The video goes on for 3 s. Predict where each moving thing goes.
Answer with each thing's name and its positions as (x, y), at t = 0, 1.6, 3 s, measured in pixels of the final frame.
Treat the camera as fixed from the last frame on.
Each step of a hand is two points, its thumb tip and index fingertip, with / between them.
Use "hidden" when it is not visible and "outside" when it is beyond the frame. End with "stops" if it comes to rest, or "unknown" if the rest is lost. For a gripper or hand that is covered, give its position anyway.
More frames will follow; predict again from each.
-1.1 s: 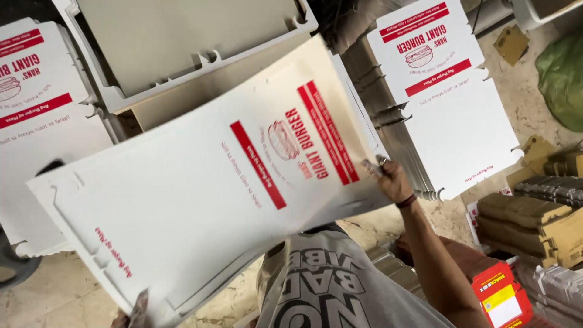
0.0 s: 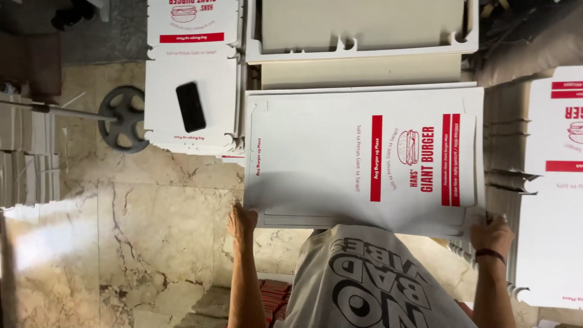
stack of white printed burger-box cardboard sheets: (364, 157) (373, 137) (364, 108)
left hand: (248, 217)/(239, 204) (92, 105)/(160, 85) (216, 92)/(202, 71)
right hand: (479, 217)/(484, 218) outside outside

